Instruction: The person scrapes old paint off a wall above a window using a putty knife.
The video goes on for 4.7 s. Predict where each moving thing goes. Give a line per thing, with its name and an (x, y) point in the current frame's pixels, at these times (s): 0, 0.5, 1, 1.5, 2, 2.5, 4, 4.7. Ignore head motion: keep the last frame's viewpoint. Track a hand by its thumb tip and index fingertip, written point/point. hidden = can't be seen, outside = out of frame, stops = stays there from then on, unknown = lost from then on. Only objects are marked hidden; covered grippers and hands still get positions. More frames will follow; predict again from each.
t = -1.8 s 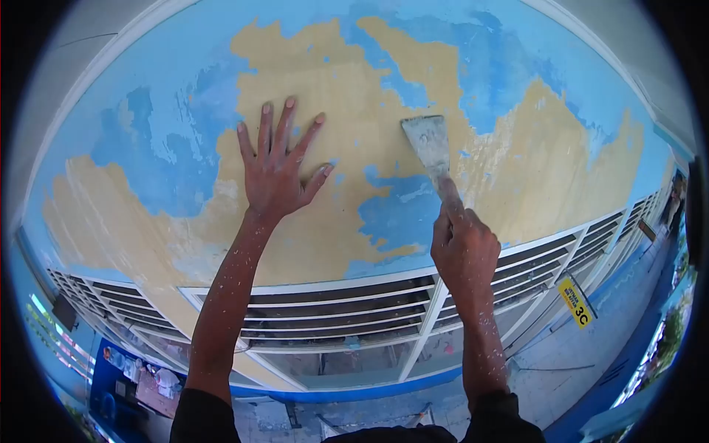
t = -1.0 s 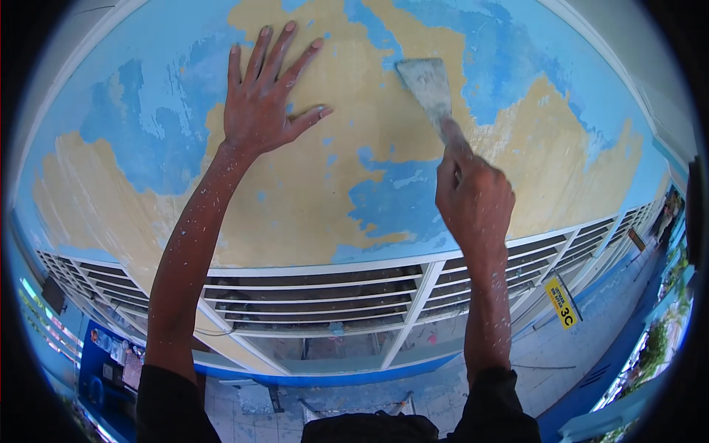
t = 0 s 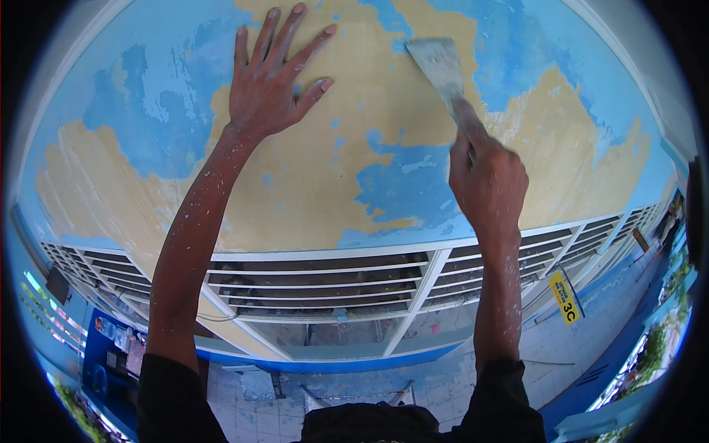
metal putty knife: (448, 83) (458, 95) (464, 117) (467, 98) (472, 116) (475, 115) (466, 86) (465, 106)
left hand: (331, 76)/(340, 28) (328, 79)/(333, 29) (325, 76)/(330, 26) stops
right hand: (468, 137)/(461, 104) (473, 152)/(472, 113) (479, 173)/(477, 141) (480, 162)/(483, 120) (492, 172)/(490, 136) (493, 176)/(492, 138) (502, 145)/(489, 105) (491, 160)/(484, 120)

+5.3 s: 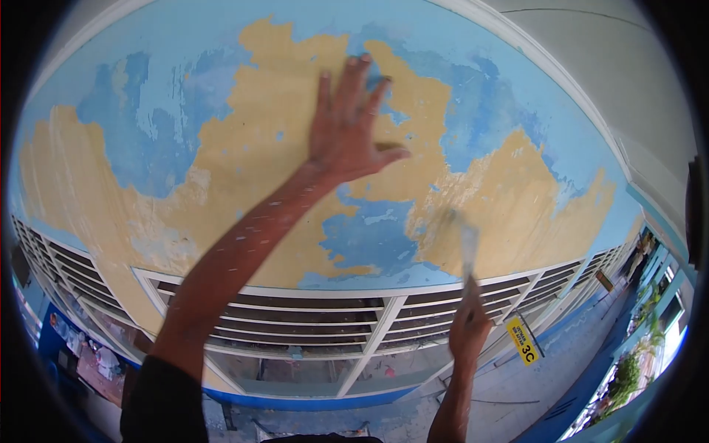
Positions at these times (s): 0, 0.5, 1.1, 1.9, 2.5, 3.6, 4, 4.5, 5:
metal putty knife: (469, 253) (450, 362) (434, 263) (417, 180) (419, 173) (419, 154) (424, 156) (421, 141) (403, 142)
left hand: (408, 144)/(396, 79) (407, 129)/(408, 83) (402, 130)/(415, 88) (362, 118)/(380, 72) (359, 119)/(377, 70) unknown
right hand: (469, 299)/(476, 277) (448, 390)/(452, 376) (435, 314)/(445, 285) (417, 231)/(425, 198) (424, 222)/(429, 188) (433, 206)/(434, 172) (442, 205)/(440, 175) (440, 197)/(437, 164) (422, 201)/(421, 168)

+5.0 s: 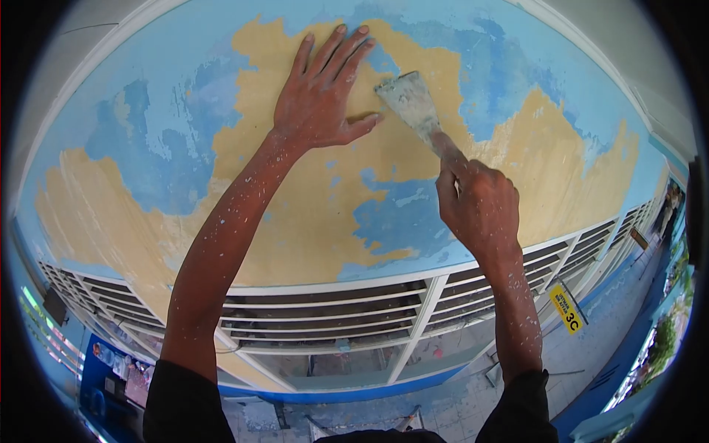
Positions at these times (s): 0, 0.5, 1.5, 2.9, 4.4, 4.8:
metal putty knife: (421, 116) (413, 111) (398, 68) (372, 41) (408, 47) (442, 74)
right hand: (451, 175)/(444, 141) (434, 171)/(431, 128) (429, 122)/(422, 90) (407, 90)/(395, 62) (429, 109)/(431, 69) (452, 137)/(457, 95)

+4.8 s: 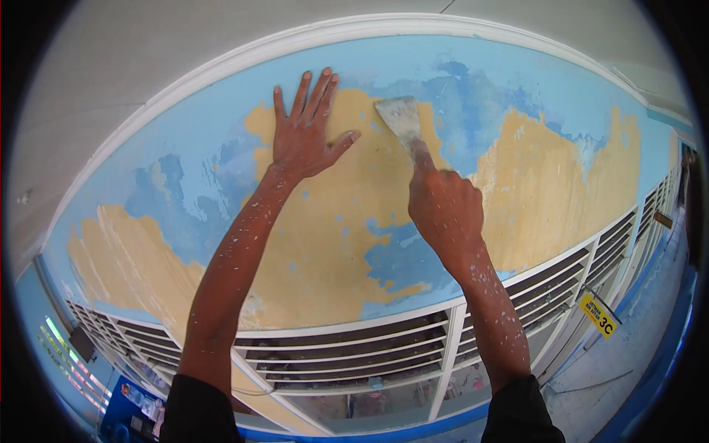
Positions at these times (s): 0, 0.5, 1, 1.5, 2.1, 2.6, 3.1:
metal putty knife: (408, 130) (412, 130) (408, 133) (386, 121) (378, 102) (382, 112) (408, 83)
left hand: (355, 133)/(334, 78) (370, 128)/(349, 74) unknown
right hand: (425, 181)/(424, 145) (424, 175)/(424, 147) (419, 186)/(424, 161) (392, 170)/(401, 143) (373, 157)/(384, 128) (384, 153)/(400, 136) (404, 131)/(416, 112)

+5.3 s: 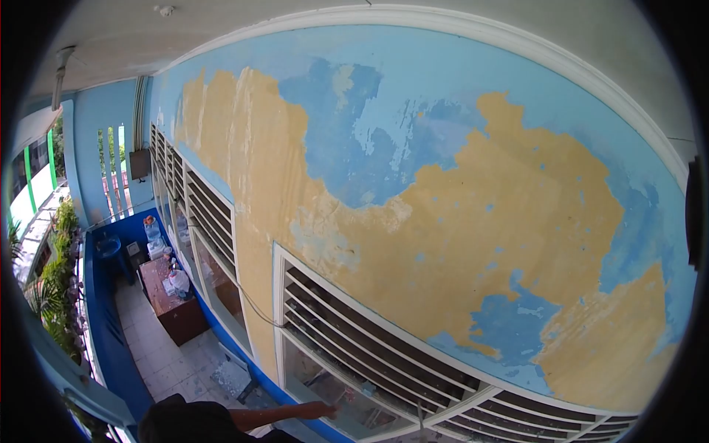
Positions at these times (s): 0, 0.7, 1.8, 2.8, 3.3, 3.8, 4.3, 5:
metal putty knife: hidden (491, 400) (496, 383) (501, 386) (523, 369) (510, 380) (522, 367) (516, 373)

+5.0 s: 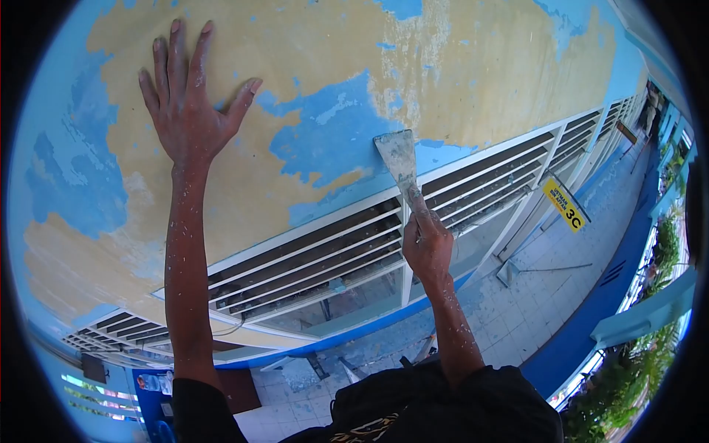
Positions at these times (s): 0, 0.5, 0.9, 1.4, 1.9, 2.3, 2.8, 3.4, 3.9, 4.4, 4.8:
metal putty knife: (403, 171) (405, 157) (405, 121) (403, 170) (391, 199) (388, 198) (389, 170) (396, 177) (392, 166) (394, 166) (396, 141)
right hand: (416, 220)/(416, 190) (419, 210)/(417, 178) (417, 186)/(420, 149) (415, 218)/(415, 192) (399, 241)/(401, 218) (402, 243)/(401, 223) (403, 225)/(401, 195) (405, 226)/(406, 202) (405, 224)/(404, 199) (402, 221)/(405, 196) (409, 209)/(410, 180)

